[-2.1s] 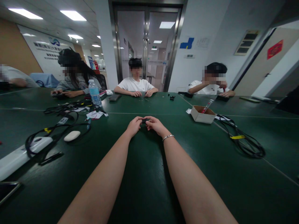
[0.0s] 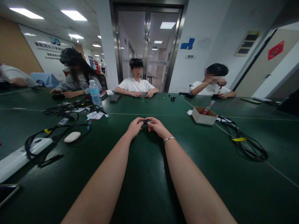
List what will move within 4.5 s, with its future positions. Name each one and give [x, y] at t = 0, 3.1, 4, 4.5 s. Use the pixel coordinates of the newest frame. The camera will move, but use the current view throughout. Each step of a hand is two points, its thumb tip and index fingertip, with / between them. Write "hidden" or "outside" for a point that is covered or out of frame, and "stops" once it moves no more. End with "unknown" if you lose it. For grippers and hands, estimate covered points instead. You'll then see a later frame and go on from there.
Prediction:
small black part with a silver end: [145, 121] [152, 123] [150, 125] [149, 124]
left hand: [142, 122]/[145, 120] [103, 151]/[106, 139] [146, 124]/[145, 125] [145, 123]/[144, 125]
right hand: [146, 123]/[145, 120] [151, 126]/[152, 125] [151, 128]/[149, 124] [151, 128]/[148, 122]

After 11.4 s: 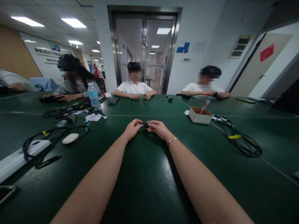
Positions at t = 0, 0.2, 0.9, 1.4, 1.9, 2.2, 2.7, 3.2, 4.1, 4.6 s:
right hand: [147, 125]/[146, 123] [147, 125]/[146, 123] [147, 125]/[146, 123] [147, 125]/[146, 123] [148, 125]/[146, 123] [148, 125]/[146, 123] [148, 127]/[147, 121] [147, 126]/[150, 116] [147, 125]/[148, 119] [147, 123]/[148, 120]

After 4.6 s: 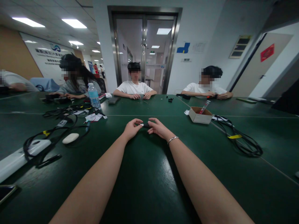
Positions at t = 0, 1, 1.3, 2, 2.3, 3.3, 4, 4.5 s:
right hand: [147, 123]/[148, 119] [147, 126]/[147, 120] [146, 127]/[146, 120] [146, 125]/[146, 122] [146, 126]/[146, 121] [147, 130]/[145, 124] [146, 127]/[146, 124] [144, 131]/[143, 126]

